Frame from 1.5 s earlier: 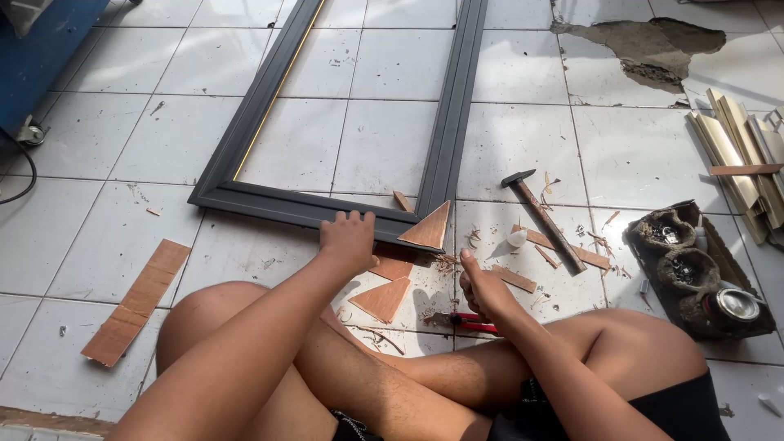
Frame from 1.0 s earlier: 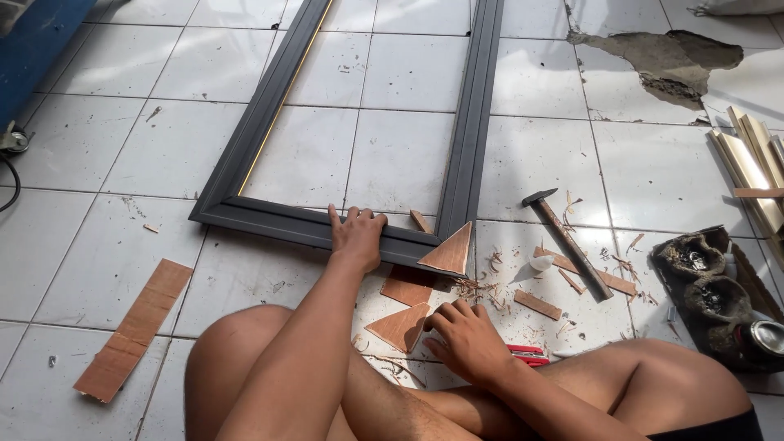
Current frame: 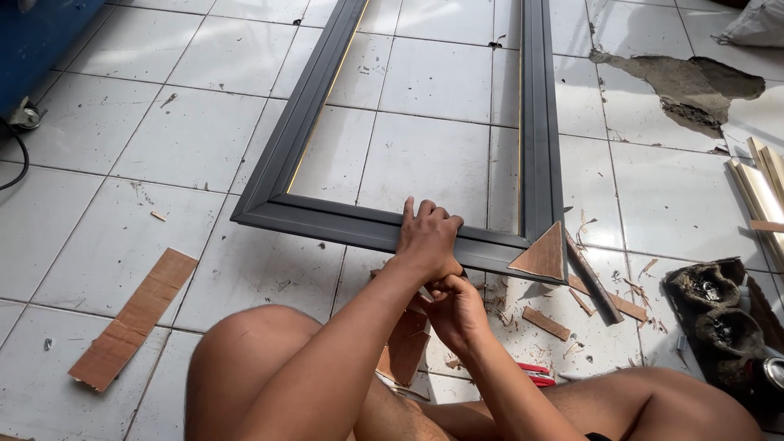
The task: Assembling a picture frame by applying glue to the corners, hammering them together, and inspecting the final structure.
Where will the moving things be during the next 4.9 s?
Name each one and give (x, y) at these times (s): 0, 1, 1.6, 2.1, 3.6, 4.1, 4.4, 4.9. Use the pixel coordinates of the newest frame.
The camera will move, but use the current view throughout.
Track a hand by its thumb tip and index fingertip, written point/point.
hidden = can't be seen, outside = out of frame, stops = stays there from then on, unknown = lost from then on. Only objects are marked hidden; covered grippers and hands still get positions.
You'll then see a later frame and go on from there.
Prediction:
dark gray picture frame: (392, 232) (549, 249) (586, 227) (568, 180) (529, 169) (540, 175) stops
triangular plywood piece: (413, 303) (413, 303) (413, 303) (413, 303) (413, 303) (413, 303) (413, 303) (419, 320)
left hand: (451, 264)/(458, 224) (391, 125)/(384, 135) (410, 127)/(425, 123) (389, 124)/(393, 112) (372, 137)/(372, 126) (394, 143)/(388, 141) (390, 158)/(383, 168) (386, 333)/(401, 289)
right hand: (432, 288)/(445, 279) (607, 236)/(601, 237) (646, 213)/(653, 219) (623, 153)/(636, 169) (452, 239)/(463, 212) (485, 240)/(478, 246) (480, 256)/(473, 252) (485, 262)/(484, 258)

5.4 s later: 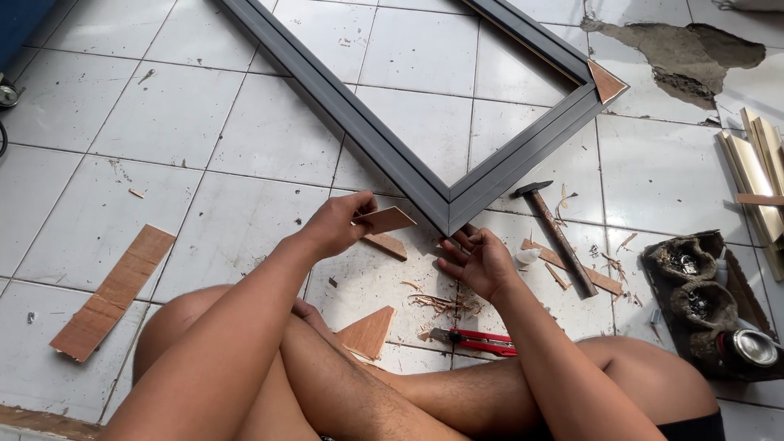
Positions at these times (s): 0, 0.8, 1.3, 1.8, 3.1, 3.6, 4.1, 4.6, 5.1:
dark gray picture frame: (527, 154) (526, 157) (516, 164) (511, 160) stops
triangular plywood piece: (387, 220) (406, 244) (419, 251) (429, 251) (420, 245) stops
left hand: (368, 230)/(373, 221) (398, 266)/(390, 224) (410, 252)/(403, 232) (406, 252)/(405, 243) (414, 283)/(411, 238) (415, 286)/(420, 236) (421, 293)/(428, 246) stops
right hand: (471, 243)/(463, 231) (467, 240)/(456, 232) (451, 246)/(451, 242) (524, 216)/(517, 226) (544, 306)/(550, 303) (455, 235)/(455, 230) (437, 231)/(437, 226) stops

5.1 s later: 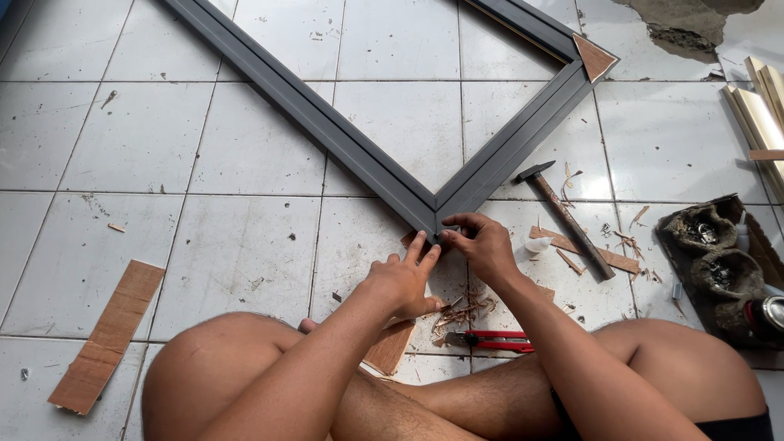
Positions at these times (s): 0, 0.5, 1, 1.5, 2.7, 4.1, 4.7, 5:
small wooden-handled hammer: (568, 222) (557, 211) (582, 209) (483, 259) (464, 262) (482, 242) (488, 241) (461, 255)
left hand: (439, 304)/(435, 250) (438, 299)/(436, 252) (433, 288)/(425, 246) (427, 296)/(429, 248) stops
right hand: (444, 235)/(445, 225) (551, 219)/(566, 201) (575, 215)/(589, 198) (488, 272)/(480, 233) (475, 275)/(453, 240) (481, 254)/(471, 210) (485, 254)/(480, 215) (468, 273)/(446, 231)

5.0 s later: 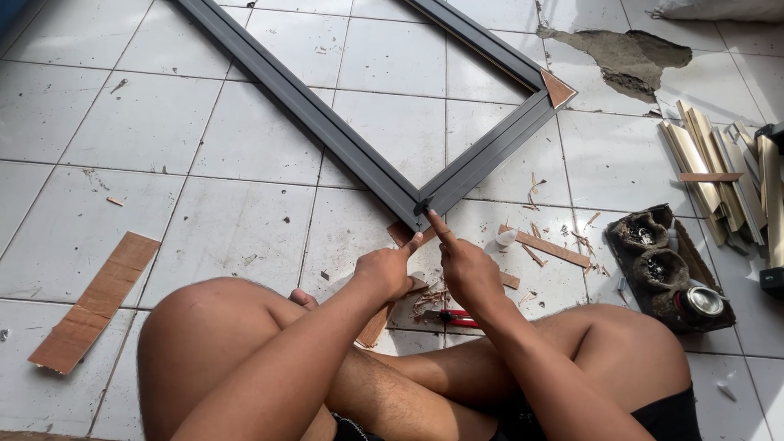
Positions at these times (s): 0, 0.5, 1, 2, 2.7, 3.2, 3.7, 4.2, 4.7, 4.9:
small wooden-handled hammer: (442, 232) (440, 238) (443, 238) (443, 237) (506, 231) (553, 248) (541, 254) stops
left hand: (413, 278)/(418, 236) (414, 277)/(419, 237) (416, 279)/(418, 239) (415, 277)/(418, 237) (415, 276)/(419, 238) (419, 272)/(421, 228) (419, 266)/(417, 219) (418, 272)/(429, 227) stops
right hand: (447, 249)/(431, 211) (446, 254)/(428, 219) (446, 253)/(430, 218) (450, 254)/(430, 219) (494, 221)/(501, 213) (549, 234)/(556, 229) (643, 247)/(639, 264) (589, 233)/(576, 224) (572, 233)/(566, 227) (576, 232)/(573, 236)

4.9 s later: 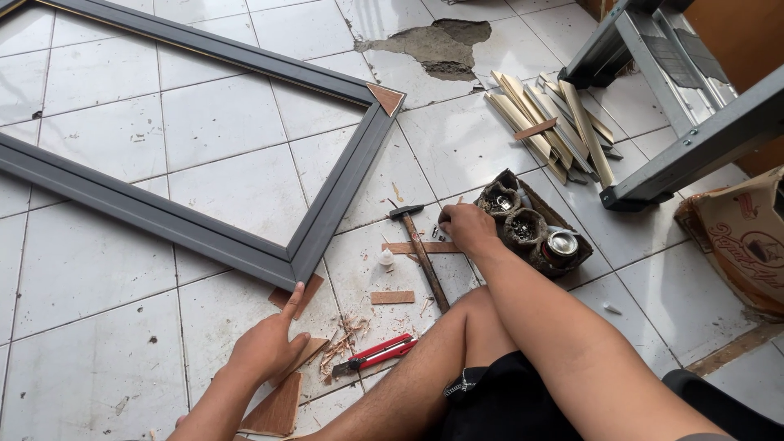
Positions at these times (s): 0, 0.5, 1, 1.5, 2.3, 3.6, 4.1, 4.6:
small wooden-handled hammer: (424, 260) (424, 260) (424, 260) (424, 260) (424, 260) (424, 260) (425, 238) (366, 273)
left hand: (306, 334)/(301, 282) (313, 351)/(297, 294) (295, 330)/(278, 287) (291, 319)/(277, 286) (293, 317)/(277, 284) (299, 326)/(280, 289) (302, 336)/(283, 301) (307, 340)/(292, 294)
right hand: (443, 224)/(443, 227) (450, 211)/(450, 205) (303, 258)/(304, 252) (299, 280)/(295, 275) (299, 280)/(296, 274) (385, 204)/(385, 192) (423, 249)/(432, 232) (348, 263)/(351, 251)

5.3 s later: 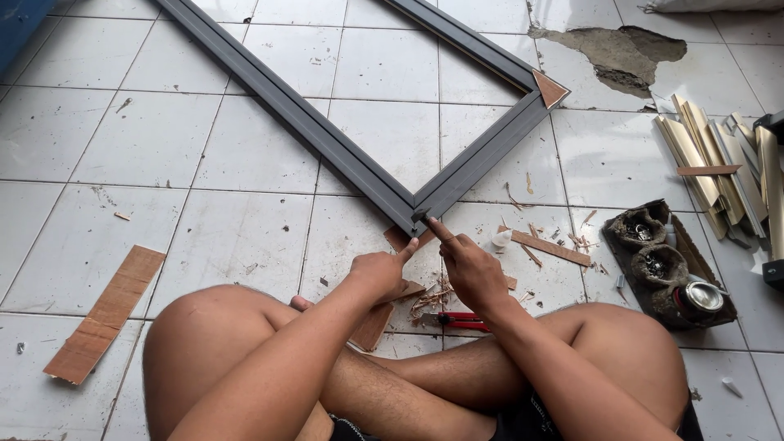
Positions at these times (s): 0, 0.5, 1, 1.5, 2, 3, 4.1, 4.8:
small wooden-handled hammer: (442, 236) (455, 225) (462, 222) (448, 217) (442, 219) (436, 242) stops
right hand: (446, 250)/(431, 219) (453, 235)/(445, 201) (457, 226)/(452, 192) (447, 229)/(438, 190) (440, 232)/(430, 193) (439, 253)/(423, 224) stops

